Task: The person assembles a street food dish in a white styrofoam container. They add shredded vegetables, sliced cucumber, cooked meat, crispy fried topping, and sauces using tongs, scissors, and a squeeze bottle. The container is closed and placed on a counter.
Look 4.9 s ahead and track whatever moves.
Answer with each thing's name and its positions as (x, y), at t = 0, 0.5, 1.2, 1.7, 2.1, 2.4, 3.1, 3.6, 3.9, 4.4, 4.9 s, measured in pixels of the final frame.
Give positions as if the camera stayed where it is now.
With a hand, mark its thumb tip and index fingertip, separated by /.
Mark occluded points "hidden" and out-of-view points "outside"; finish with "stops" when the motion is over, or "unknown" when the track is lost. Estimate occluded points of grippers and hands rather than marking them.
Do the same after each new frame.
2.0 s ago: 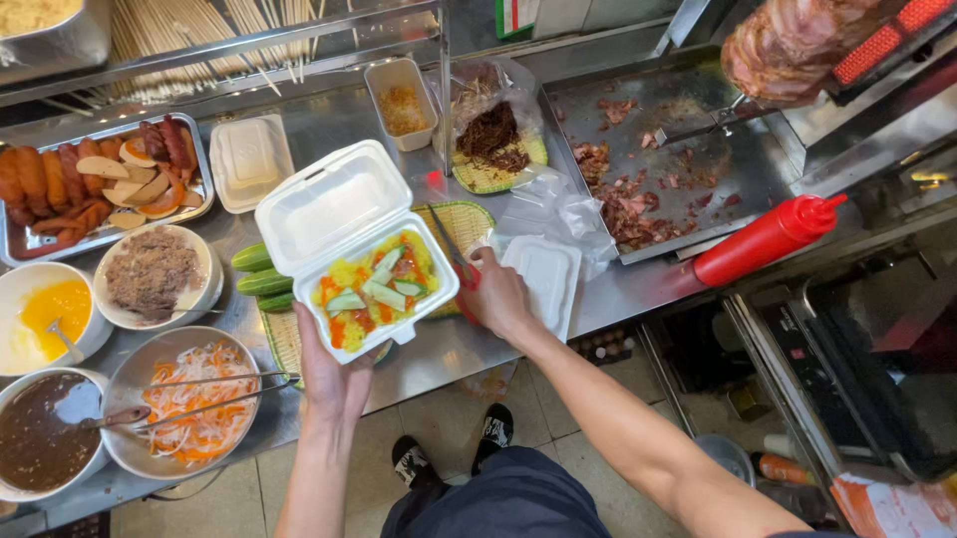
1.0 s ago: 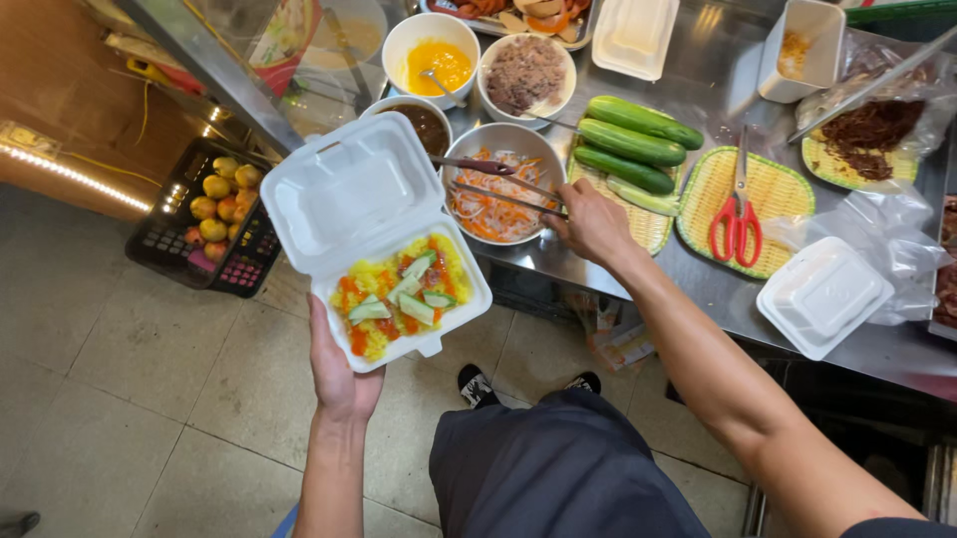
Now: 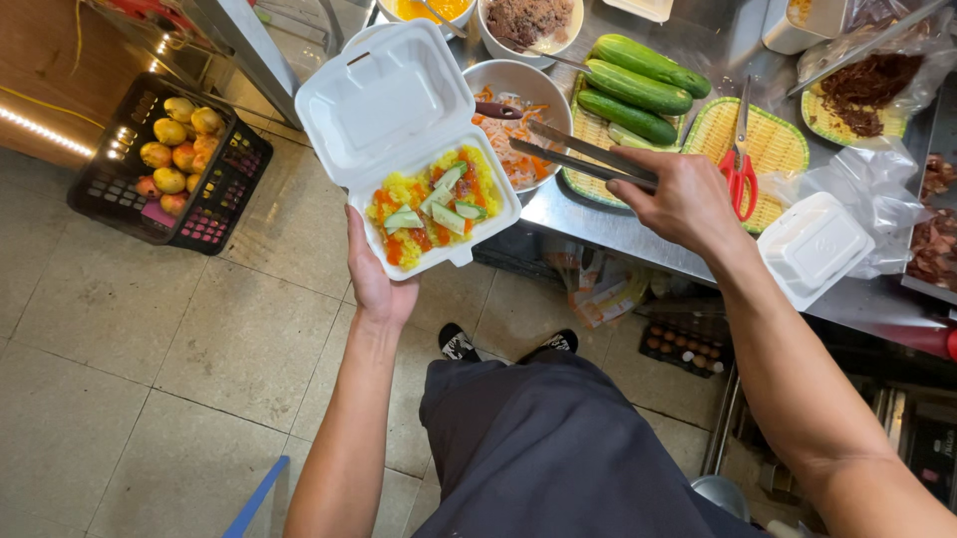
white foam food box with rice: (407, 149) (417, 144) (541, 102) (799, 127) (944, 203) (956, 222) (938, 223) outside outside (942, 216) (923, 187)
metal tongs: (586, 157) (642, 127) (740, 204) outside outside outside outside outside outside outside outside
left hand: (348, 209)/(384, 176) (359, 196)/(395, 165) (471, 151)/(505, 117) (707, 142)/(755, 139) (869, 190)/(894, 200) (898, 203)/(910, 217) (896, 193)/(901, 221) (908, 181)/(917, 217) (911, 184)/(919, 217) (889, 185)/(900, 215) (863, 166)/(882, 185)
right hand: (608, 188)/(612, 149) (680, 165)/(682, 126) (756, 248)/(772, 199) (949, 349)/outside outside outside outside outside outside outside outside

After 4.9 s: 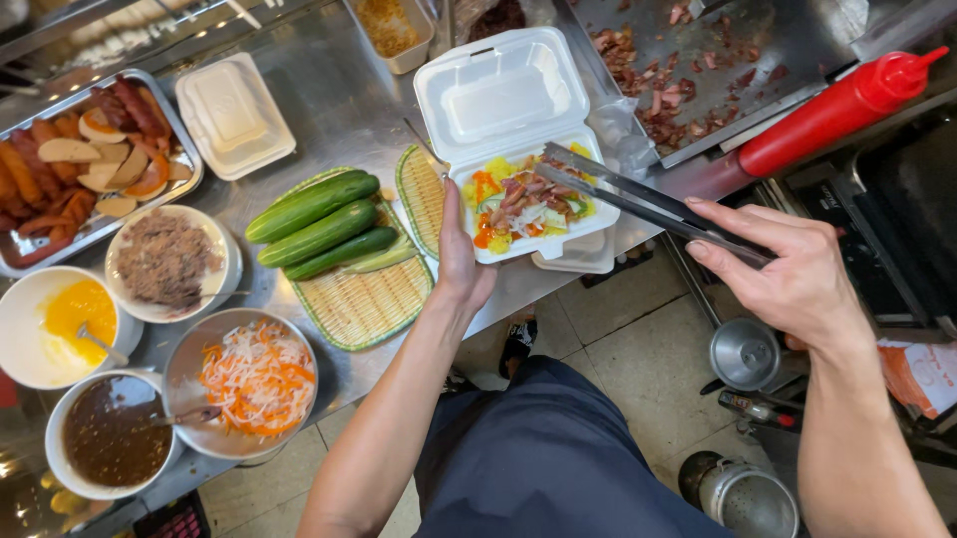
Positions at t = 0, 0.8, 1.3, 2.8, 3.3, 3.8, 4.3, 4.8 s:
white foam food box with rice: (514, 146) (496, 145) (576, 113) (80, 298) (142, 280) (198, 258) (148, 270) (128, 296)
metal tongs: (652, 206) (718, 136) (743, 78) outside (15, 315) (325, 219) (435, 124) outside
left hand: (450, 183)/(493, 162) (432, 191)/(472, 166) (515, 152)/(550, 137) (44, 405)/(77, 331) (102, 363)/(145, 293) (153, 343)/(191, 280) (97, 364)/(128, 297) (70, 398)/(104, 326)
right hand: (686, 249)/(688, 200) (742, 189)/(759, 149) (748, 99)/(763, 74) (64, 70)/outside (153, 345)/(127, 287) (422, 296)/(421, 233) (516, 167)/(499, 121) outside

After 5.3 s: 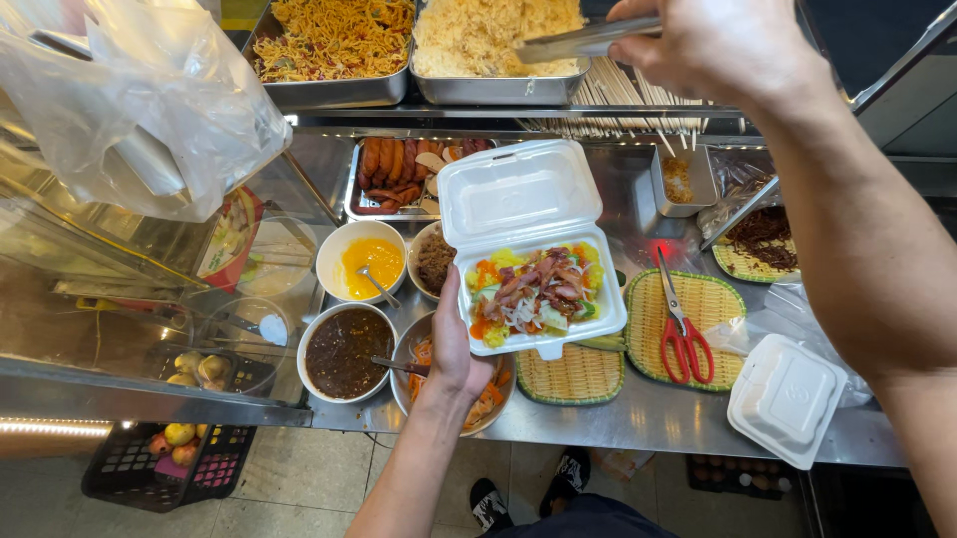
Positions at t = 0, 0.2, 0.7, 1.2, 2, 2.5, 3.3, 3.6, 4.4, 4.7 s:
white foam food box with rice: (531, 247) (536, 249) (533, 252) (527, 258) (514, 247) (506, 255) (504, 260) (504, 259) (469, 243) (450, 248)
metal tongs: (589, 39) (578, 36) (582, 18) (563, 49) (697, 275) (687, 336) (685, 353) (653, 381) (606, 87) outside
left hand: (453, 268)/(499, 250) (457, 270)/(503, 254) (457, 280)/(503, 260) (452, 285)/(495, 263) (454, 280)/(491, 253) (445, 293)/(482, 269) (492, 322)/(495, 284) (495, 321)/(494, 283) (466, 310)/(467, 267) (433, 303)/(445, 270)
right hand: (607, 58)/(622, 21) (616, 39)/(649, 29) (613, 29)/outside (590, 58)/(602, 23) (732, 308)/(722, 267) (729, 371)/(730, 325) (717, 397)/(731, 354) (691, 422)/(702, 377) (644, 123)/(655, 77) (572, 24)/outside

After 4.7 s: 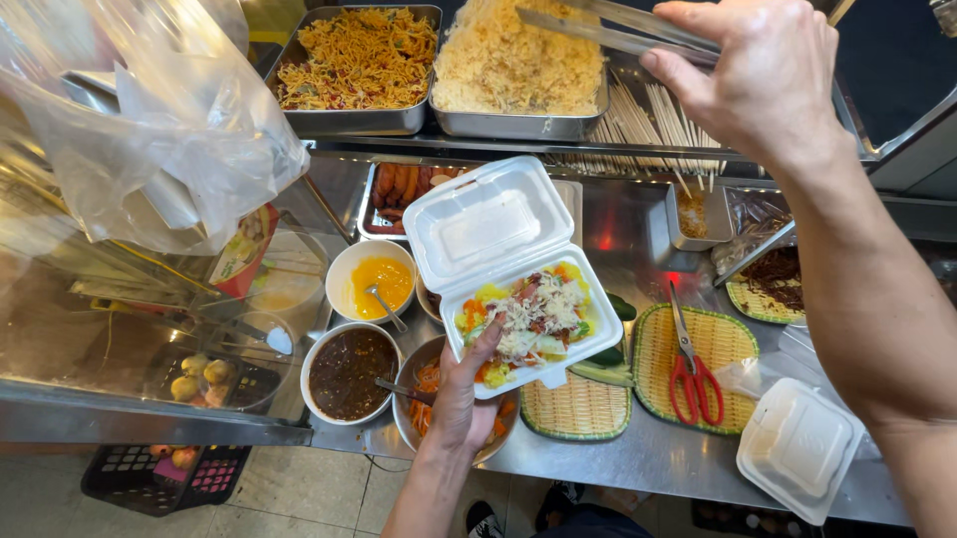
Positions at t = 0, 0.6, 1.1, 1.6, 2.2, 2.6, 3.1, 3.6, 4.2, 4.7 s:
white foam food box with rice: (511, 276) (520, 271) (572, 267) (589, 263) (584, 254) (584, 250) (588, 251) (596, 243) (589, 258) (452, 332)
metal tongs: (621, 30) (644, 94) (722, 355) (771, 288) (724, 238) (705, 219) (682, 201) (726, 217) (713, 330) (668, 349)
small tub of fried shallots: (698, 214) (698, 214) (698, 214) (698, 214) (698, 214) (676, 207) (669, 213) stops
left hand: (497, 331)/(502, 297) (465, 306)/(501, 285) (511, 295)/(551, 280) (532, 279)/(568, 266) (531, 277)/(562, 264) (531, 274)/(559, 262) (536, 270)/(565, 259) (548, 264)/(578, 253) (533, 286)/(567, 271) (392, 396)/(427, 355)
right hand: (651, 66)/(665, 24) (678, 114)/(687, 82) (774, 390)/(768, 342) (784, 330)/(806, 311) (704, 211)/(723, 204) (714, 243)/(721, 218) (682, 232)/(691, 217) (741, 253)/(751, 231) (747, 381)/(758, 345) (675, 380)/(695, 363)

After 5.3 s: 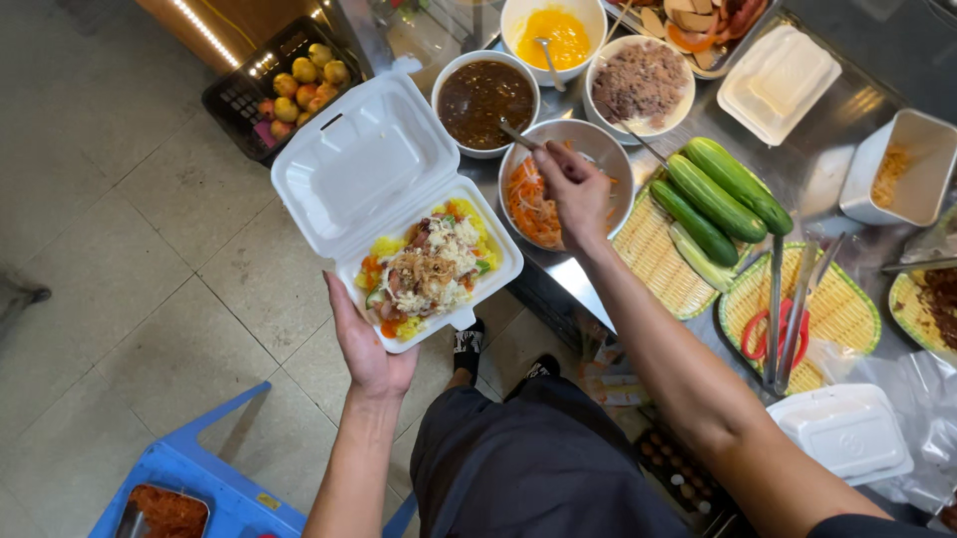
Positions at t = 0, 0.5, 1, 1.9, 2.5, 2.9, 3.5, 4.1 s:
white foam food box with rice: (396, 209) (354, 211) (335, 219) (265, 312) (275, 279) (312, 256) (583, 191) (936, 317)
ladle with brown handle: (523, 139) (530, 94) (561, 90) (584, 107) (570, 202) (549, 109) (557, 124) (564, 137)
left hand: (328, 275)/(367, 229) (336, 265)/(369, 223) (337, 277)/(365, 228) (287, 336)/(324, 265) (286, 302)/(324, 239) (304, 292)/(340, 231) (446, 203)/(506, 184) (733, 191)/(772, 241)
right hand: (532, 157)/(547, 135) (577, 98)/(574, 87) (666, 75)/(646, 83) (766, 150)/(726, 150) (745, 288)/(716, 240) (623, 133)/(612, 126) (565, 173)/(562, 153) (917, 257)/(852, 238)

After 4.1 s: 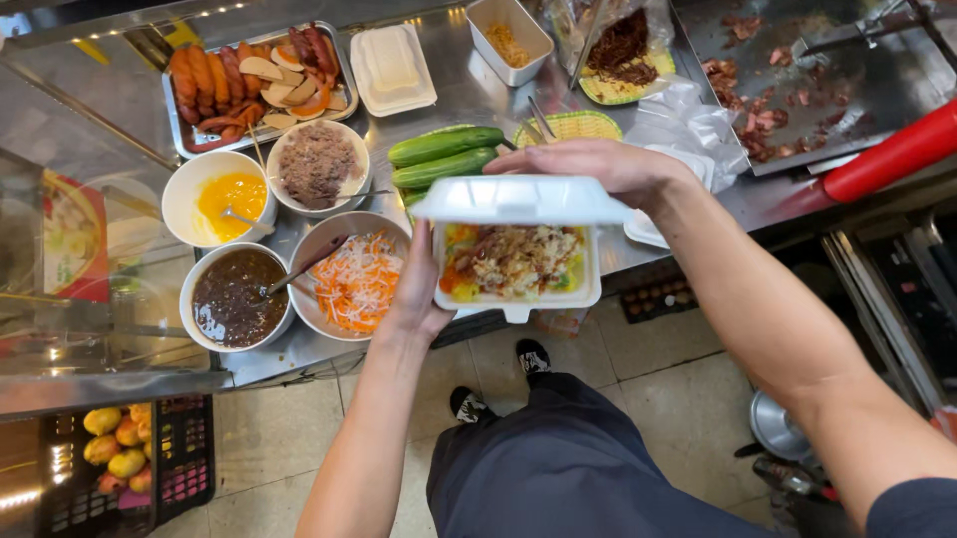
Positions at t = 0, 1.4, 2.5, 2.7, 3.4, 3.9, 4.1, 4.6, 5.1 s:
white foam food box with rice: (517, 242) (590, 96) (485, 41) (485, 46) (508, 26) stops
small tub of fried shallots: (508, 39) (514, 30) (557, 13) stops
left hand: (416, 210)/(478, 202) (509, 50)/(494, 21) (434, 100)/(430, 97) (434, 111)/(434, 107) (659, 183)/(651, 197) outside outside outside unknown
right hand: (533, 143)/(504, 158) (607, 103)/(606, 92) (488, 31)/(502, 23) (495, 41)/(519, 36) (748, 209)/(742, 211) outside outside outside outside

